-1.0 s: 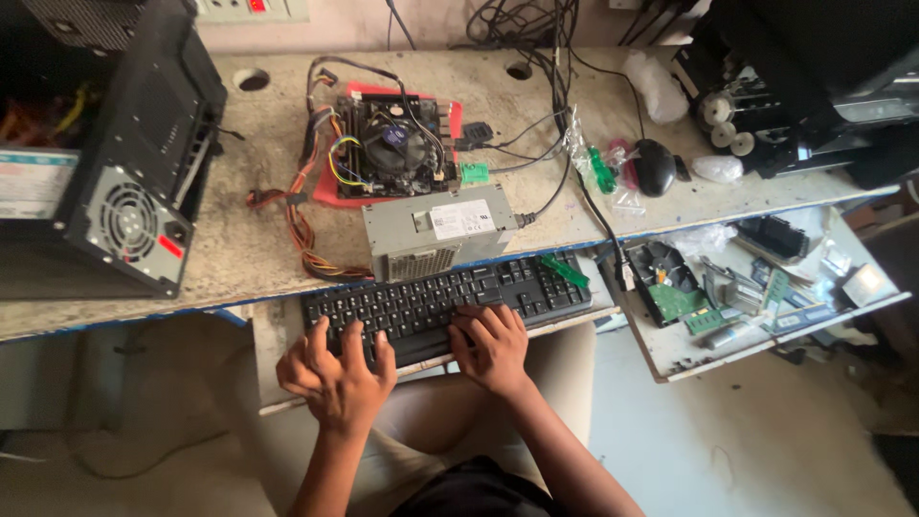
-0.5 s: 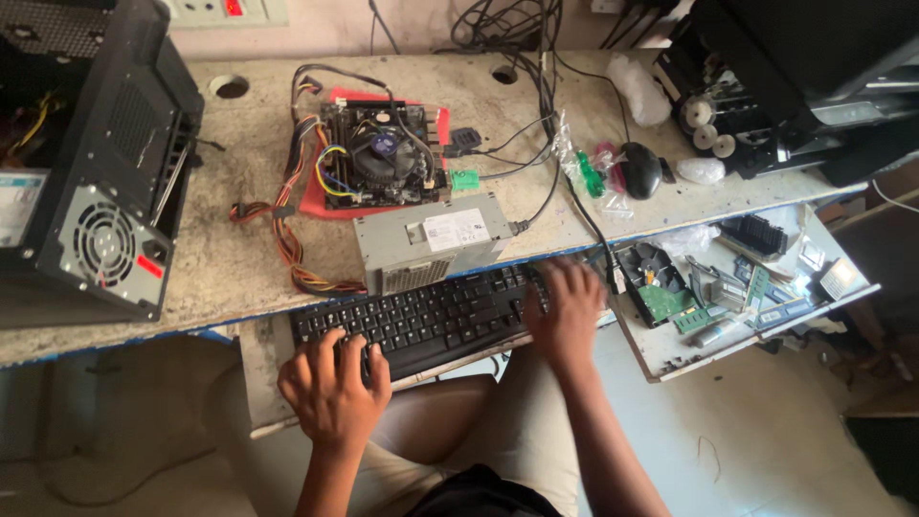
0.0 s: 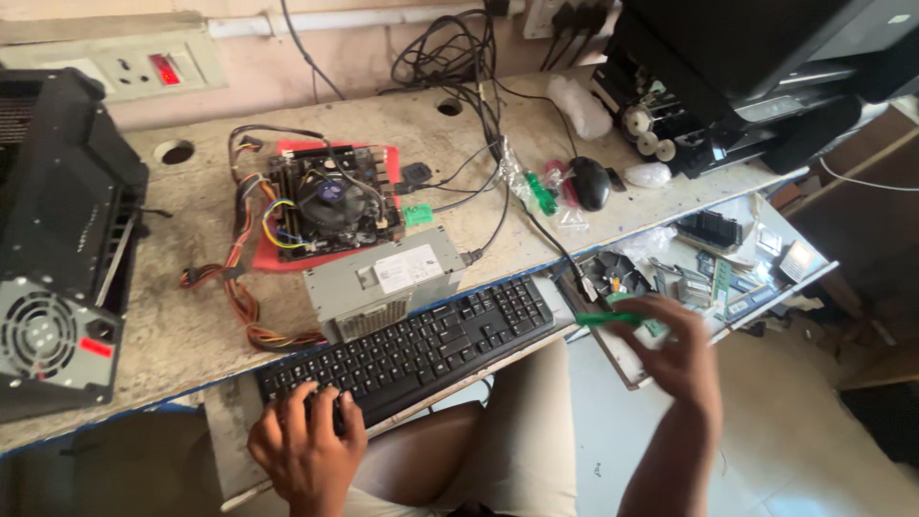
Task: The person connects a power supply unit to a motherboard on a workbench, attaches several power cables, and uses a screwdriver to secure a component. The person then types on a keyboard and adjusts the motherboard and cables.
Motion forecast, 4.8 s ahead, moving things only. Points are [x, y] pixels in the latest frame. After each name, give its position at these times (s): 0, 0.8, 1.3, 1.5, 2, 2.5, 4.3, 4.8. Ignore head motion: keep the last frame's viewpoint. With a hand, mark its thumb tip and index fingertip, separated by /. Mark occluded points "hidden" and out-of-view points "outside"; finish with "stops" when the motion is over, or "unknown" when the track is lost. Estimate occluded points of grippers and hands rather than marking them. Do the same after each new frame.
green-handled screwdriver: [606, 317] [635, 198] stops
left hand: [341, 394]/[329, 392] [347, 393]/[329, 387] [365, 388]/[318, 354] [368, 388]/[318, 354] [362, 392]/[320, 361] [358, 392]/[321, 362] unknown
right hand: [618, 326]/[624, 302] [626, 230]/[658, 217] [453, 329]/[464, 302] [448, 328]/[461, 303] [465, 328]/[465, 321] [467, 331]/[466, 322] unknown

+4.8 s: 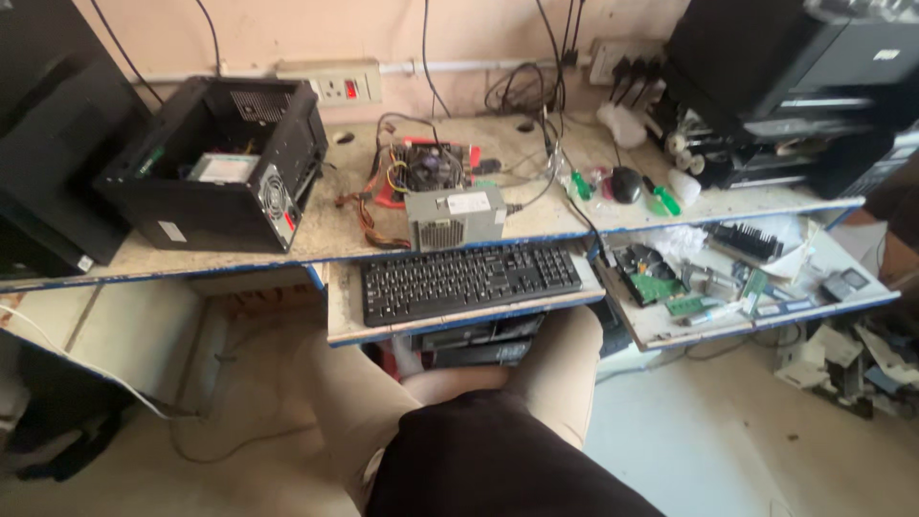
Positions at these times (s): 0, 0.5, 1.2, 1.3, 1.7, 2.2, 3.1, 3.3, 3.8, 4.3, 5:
black mains power cord: [514, 208] [514, 208] [516, 204] [525, 200] [545, 207] [556, 180] stops
black-sleeved CPU power cable: [411, 118] [411, 118] [411, 118] [411, 118] [411, 118] [411, 118] [421, 128] [420, 128] [359, 101] [377, 114] [377, 114]

